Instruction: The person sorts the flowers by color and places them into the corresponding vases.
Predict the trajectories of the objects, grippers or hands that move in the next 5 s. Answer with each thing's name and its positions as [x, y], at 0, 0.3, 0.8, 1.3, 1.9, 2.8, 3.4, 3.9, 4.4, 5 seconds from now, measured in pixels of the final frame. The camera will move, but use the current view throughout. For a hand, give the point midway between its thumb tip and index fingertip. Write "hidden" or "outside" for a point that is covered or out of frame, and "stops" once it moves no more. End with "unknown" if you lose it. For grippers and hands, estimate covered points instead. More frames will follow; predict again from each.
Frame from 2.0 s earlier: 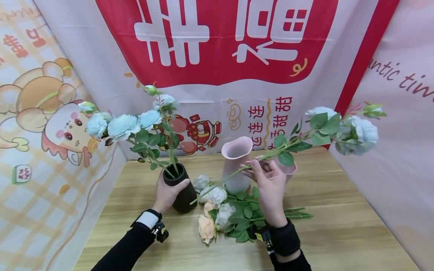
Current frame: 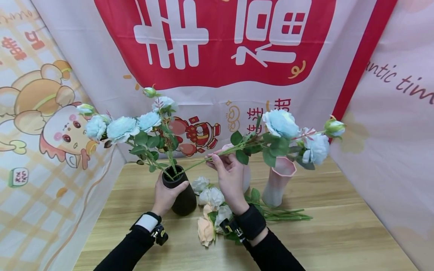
light blue flower stem: [268, 143] [255, 137] [212, 127] [179, 131] [175, 135] [194, 139] stops
left hand: [178, 174] [178, 174] [178, 173] [177, 174] [176, 175] [178, 175] [178, 175] [176, 174] [173, 179] [175, 192]
right hand: [210, 155] [202, 153] [184, 153] [172, 163] [171, 166] [196, 182] [225, 195] [248, 209] [266, 216] [266, 217]

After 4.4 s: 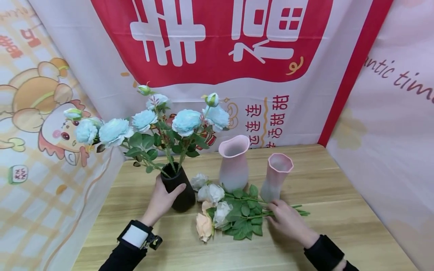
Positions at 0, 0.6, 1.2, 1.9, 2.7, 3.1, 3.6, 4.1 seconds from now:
left hand: [171, 176] [173, 189] [211, 187] [224, 160] [237, 151] stops
right hand: [263, 212] [264, 213] [264, 214] [262, 215] [264, 214] [266, 216] [267, 215] [270, 206]

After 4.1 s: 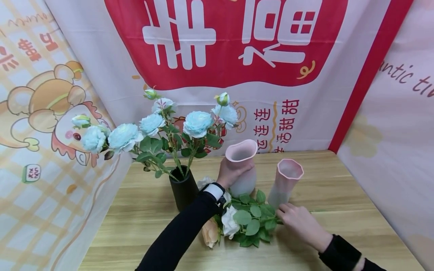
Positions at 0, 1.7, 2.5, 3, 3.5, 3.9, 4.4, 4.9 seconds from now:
white rose: [249, 219] [260, 179] [296, 152] [323, 151] [342, 157] [349, 151] [330, 147] [315, 142]
right hand: [279, 213] [276, 194] [280, 181] [283, 169] [296, 163] [301, 151] [286, 147] [274, 144]

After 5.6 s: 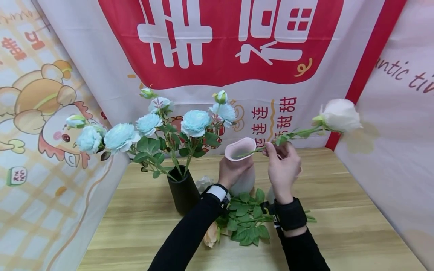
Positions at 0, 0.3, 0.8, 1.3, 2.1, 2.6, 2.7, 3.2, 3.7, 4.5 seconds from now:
white rose: [302, 134] [278, 126] [257, 119] [241, 137] stops
right hand: [266, 142] [255, 141] [244, 143] [250, 154] [251, 191] [258, 206] [260, 207] [262, 206] [264, 207] [268, 208]

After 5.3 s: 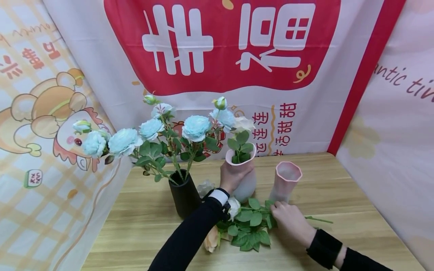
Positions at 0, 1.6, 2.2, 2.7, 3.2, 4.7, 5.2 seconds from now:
white rose: [252, 212] [260, 214] [270, 206] [264, 192] [259, 182] [316, 147] [340, 143]
right hand: [276, 210] [284, 211] [292, 204] [282, 194] [273, 188] [288, 163] [302, 150]

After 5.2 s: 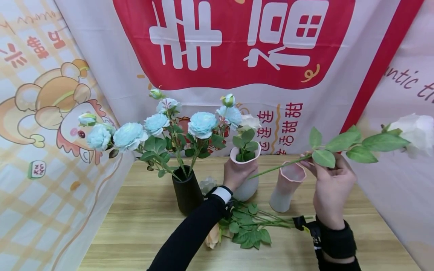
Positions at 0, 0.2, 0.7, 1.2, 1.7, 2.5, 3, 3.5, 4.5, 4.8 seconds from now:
white rose: [349, 146] [350, 145] [351, 144] [327, 137] [285, 132] [255, 128] [250, 144] stops
right hand: [310, 151] [312, 148] [310, 143] [289, 141] [260, 142] [247, 145] [263, 161] [255, 203] [259, 211] [263, 213]

